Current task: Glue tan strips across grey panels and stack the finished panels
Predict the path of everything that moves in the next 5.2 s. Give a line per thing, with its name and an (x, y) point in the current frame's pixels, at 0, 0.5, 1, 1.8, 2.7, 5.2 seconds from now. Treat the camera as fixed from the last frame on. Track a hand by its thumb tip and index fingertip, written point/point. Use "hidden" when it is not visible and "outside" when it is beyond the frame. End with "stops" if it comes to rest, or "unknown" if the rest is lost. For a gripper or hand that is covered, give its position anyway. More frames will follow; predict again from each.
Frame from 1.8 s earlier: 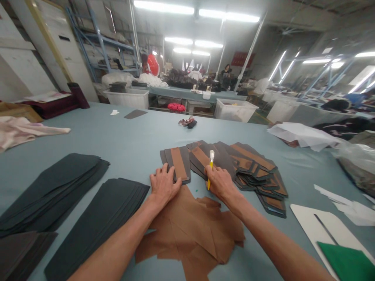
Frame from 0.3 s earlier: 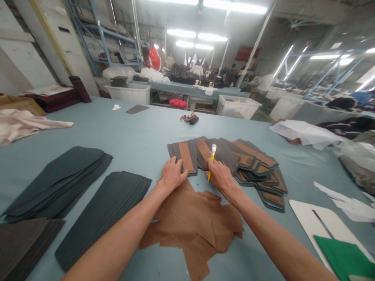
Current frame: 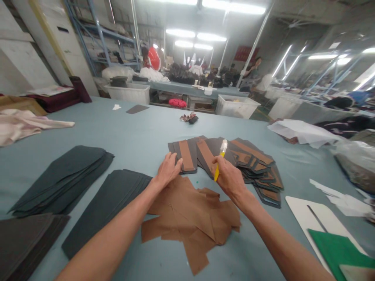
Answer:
yellow-handled glue brush: (220, 161) (196, 193) outside (185, 260) (201, 256) (194, 156)
left hand: (183, 162)/(179, 155) (184, 224)/(180, 203) outside (102, 226)/(102, 217) (92, 211)/(96, 212) unknown

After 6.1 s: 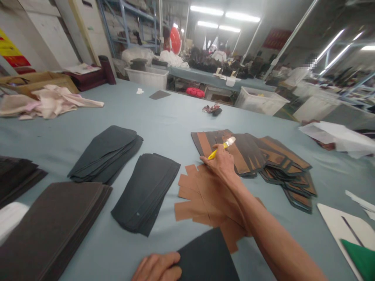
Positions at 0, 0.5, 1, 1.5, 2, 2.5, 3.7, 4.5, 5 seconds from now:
yellow-handled glue brush: (221, 148) (258, 222) outside outside outside outside outside outside hidden
right hand: (205, 155)/(214, 147) (234, 225)/(240, 214) outside outside outside outside outside outside unknown

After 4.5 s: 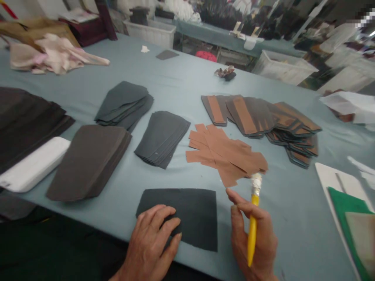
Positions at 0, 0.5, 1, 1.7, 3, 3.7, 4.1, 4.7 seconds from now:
yellow-handled glue brush: (254, 219) hidden hidden (119, 160) (125, 145) (115, 171) (132, 158) (143, 153)
left hand: (175, 228)/(181, 224) (126, 221)/(129, 215) (68, 173)/(76, 167) (66, 161)/(66, 152) (69, 164)/(72, 165) (69, 169)/(77, 166) (73, 171)/(80, 168) (70, 160)/(67, 151)

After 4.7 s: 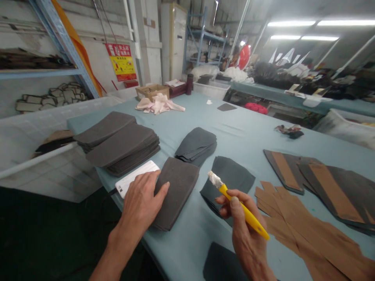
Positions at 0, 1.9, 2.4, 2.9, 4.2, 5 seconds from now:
yellow-handled glue brush: (238, 205) hidden hidden (319, 267) (330, 274) (297, 253)
stack of dark green-grey fabric panels: (196, 146) (199, 146) (200, 146) (202, 147) (207, 146) (205, 147)
left hand: (165, 182)/(160, 172) (190, 143)/(185, 141) unknown

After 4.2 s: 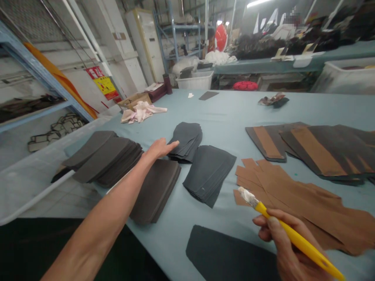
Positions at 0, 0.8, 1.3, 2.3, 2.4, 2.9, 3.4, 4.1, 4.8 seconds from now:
yellow-handled glue brush: (286, 232) (240, 218) (204, 192) (184, 203) (185, 203) (194, 204) (222, 216) (216, 217) (193, 227)
left hand: (176, 145)/(171, 142) (155, 187)/(160, 183) (156, 187)/(160, 184) (156, 187)/(160, 184) (156, 186)/(160, 184) (165, 171)/(166, 164) (176, 168)/(172, 165) (176, 171)/(173, 167) (161, 179)/(165, 175)
right hand: (265, 215)/(264, 214) (226, 205)/(229, 206) (195, 184)/(199, 186) (174, 193)/(180, 201) (176, 194)/(181, 201) (184, 194)/(190, 200) (210, 203)/(216, 208) (204, 204)/(210, 209) (180, 215)/(188, 219)

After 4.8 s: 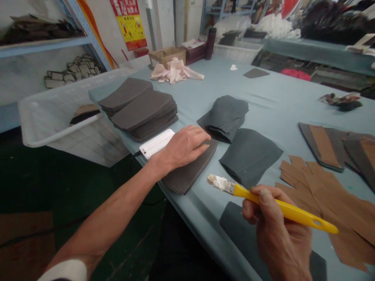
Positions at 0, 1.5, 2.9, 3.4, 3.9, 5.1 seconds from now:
yellow-handled glue brush: (270, 203) (224, 206) (201, 226) (200, 230) (224, 207) (219, 204)
left hand: (206, 146)/(208, 143) (193, 161)/(194, 162) stops
right hand: (258, 187)/(249, 193) (211, 187)/(209, 202) (193, 220)/(187, 219) (189, 232)/(185, 233) (213, 198)/(207, 200) (206, 191)/(204, 204)

